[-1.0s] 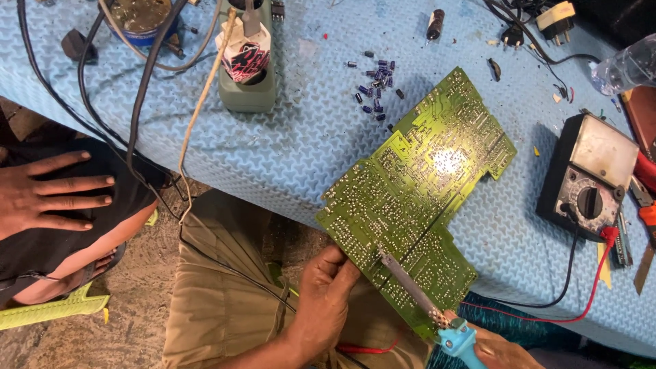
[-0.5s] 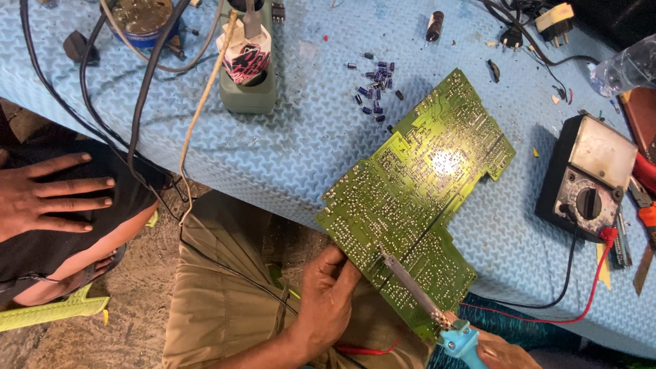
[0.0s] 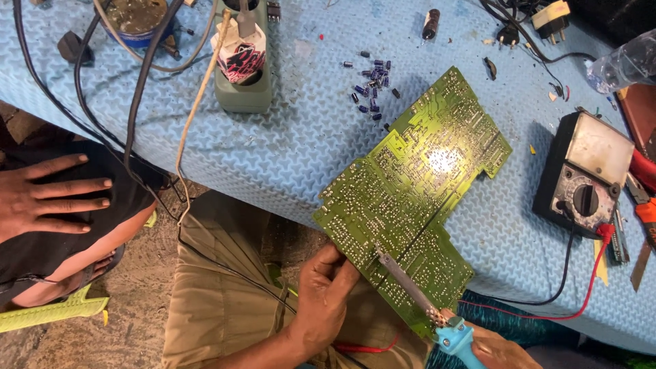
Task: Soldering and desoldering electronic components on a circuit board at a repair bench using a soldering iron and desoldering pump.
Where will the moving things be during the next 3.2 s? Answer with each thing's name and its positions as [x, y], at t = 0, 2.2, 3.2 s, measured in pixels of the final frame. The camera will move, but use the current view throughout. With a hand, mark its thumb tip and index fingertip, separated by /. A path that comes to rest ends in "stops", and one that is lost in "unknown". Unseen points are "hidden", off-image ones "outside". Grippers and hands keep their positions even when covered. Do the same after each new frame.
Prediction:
left hand: [359, 259]/[368, 256] [360, 253]/[368, 240] [366, 270]/[355, 264]
right hand: [461, 336]/[434, 316] [474, 353]/[442, 341] [496, 358]/[459, 331]

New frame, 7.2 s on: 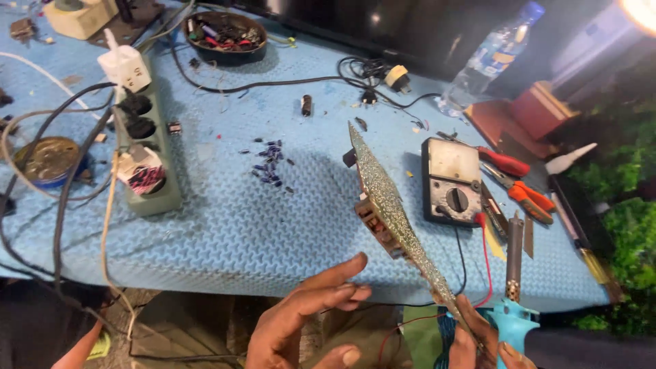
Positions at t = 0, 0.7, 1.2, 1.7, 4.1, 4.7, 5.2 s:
green and brown circuit board: [395, 220] [484, 183] [509, 187] [523, 191] [521, 196] [493, 215] [396, 259]
soldering iron with light blue handle: [512, 311] [601, 287] [608, 289] [607, 301] [600, 302] [570, 307] [505, 324]
left hand: [359, 342]/[355, 286] [307, 322]/[290, 317] [284, 334]/[287, 325] [284, 336]/[285, 326] [284, 344]/[285, 321] [358, 236]/[372, 222] [350, 268]/[360, 236]
right hand: [457, 329]/[460, 303] [552, 298]/[588, 306] [569, 301]/[607, 302] [574, 303]/[610, 308] [565, 308]/[596, 313] [534, 321]/[564, 328] unknown

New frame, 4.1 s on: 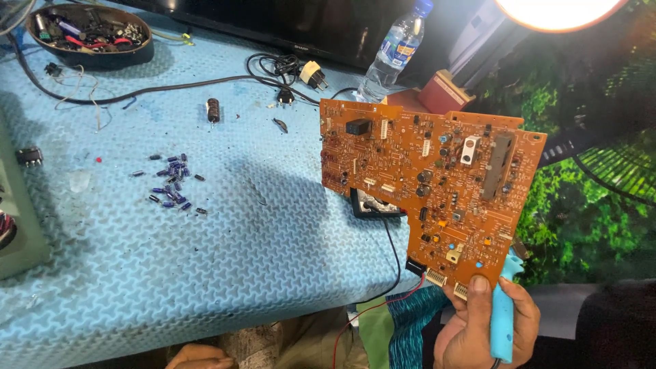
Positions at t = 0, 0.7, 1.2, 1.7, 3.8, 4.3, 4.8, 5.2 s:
green and brown circuit board: [436, 184] [418, 204] [323, 275] [305, 273] [249, 250] [255, 240] [254, 256] [80, 316]
soldering iron with light blue handle: [508, 273] [488, 278] [441, 298] [418, 308] hidden hidden hidden [259, 243]
left hand: outside/[225, 354] [275, 262]/[292, 240] [272, 299]/[285, 255] [244, 340]/[246, 290] [251, 358]/[223, 312] [291, 325]/[258, 295] [307, 321]/[262, 299] [207, 366]/[148, 346]
right hand: [483, 284]/[507, 283] [461, 297]/[485, 298] unknown

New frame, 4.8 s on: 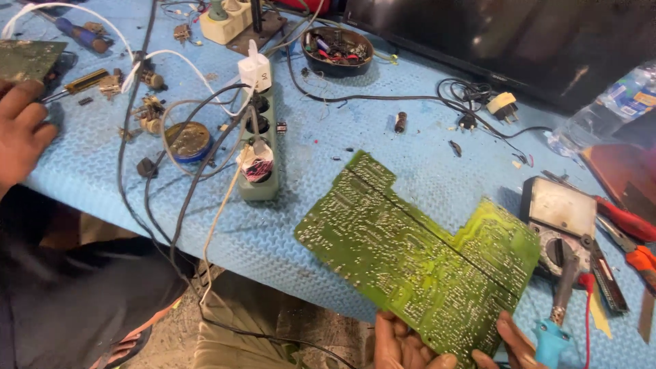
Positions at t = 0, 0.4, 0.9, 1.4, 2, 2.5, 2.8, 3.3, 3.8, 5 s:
green and brown circuit board: [420, 261] [304, 247] [348, 243] [433, 248] [457, 240] [446, 245] [444, 243] [452, 240] stops
soldering iron with light blue handle: hidden [443, 252] [479, 266] [550, 321] [619, 301] [575, 299] [570, 295] [572, 301] [575, 300] [570, 296]
left hand: [450, 346]/[404, 302] [356, 332]/[318, 291] [349, 355]/[337, 298] [335, 263]/[329, 233] [341, 241]/[340, 218] [345, 263]/[345, 245] [381, 317]/[351, 265] [382, 274]/[407, 239] [432, 275]/[447, 248] [419, 295]/[378, 187]

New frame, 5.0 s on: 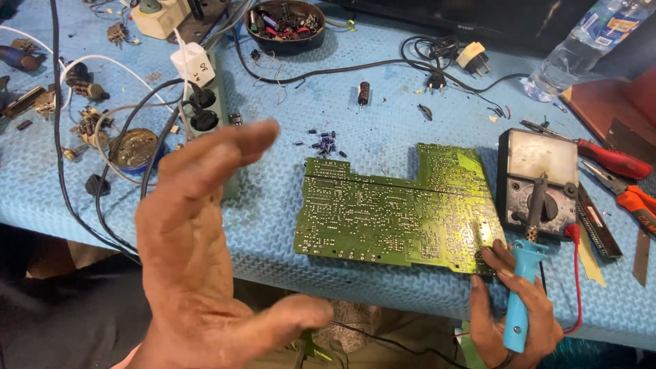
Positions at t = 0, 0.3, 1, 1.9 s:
left hand: [310, 296]/[229, 184] [274, 215]/[243, 210] [227, 230]/[189, 186] [94, 240]/[30, 181]
right hand: [474, 278]/[502, 274] [469, 275]/[496, 269] [473, 278]/[498, 273] [485, 292]/[494, 283]

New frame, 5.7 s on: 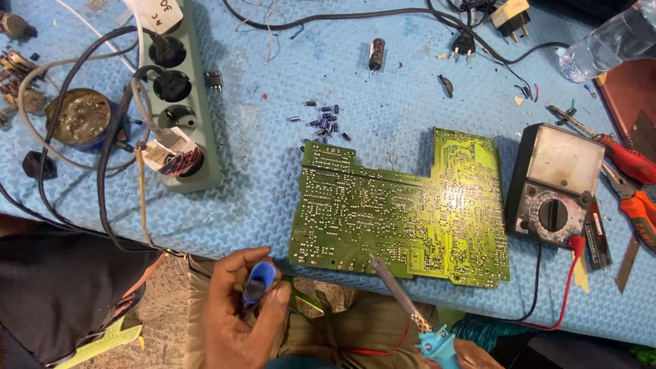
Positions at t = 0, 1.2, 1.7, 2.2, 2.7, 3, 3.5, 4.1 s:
soldering iron with light blue handle: [433, 338] [437, 329] stops
blue desoldering pump: [257, 286] [270, 276] stops
left hand: [286, 290]/[267, 256] [298, 273]/[292, 250] stops
right hand: [456, 351]/[427, 341] outside/[449, 342] outside/[456, 337] outside/[449, 339] outside/[460, 334] [465, 362]/[458, 330] outside/[455, 333] outside/[455, 335]

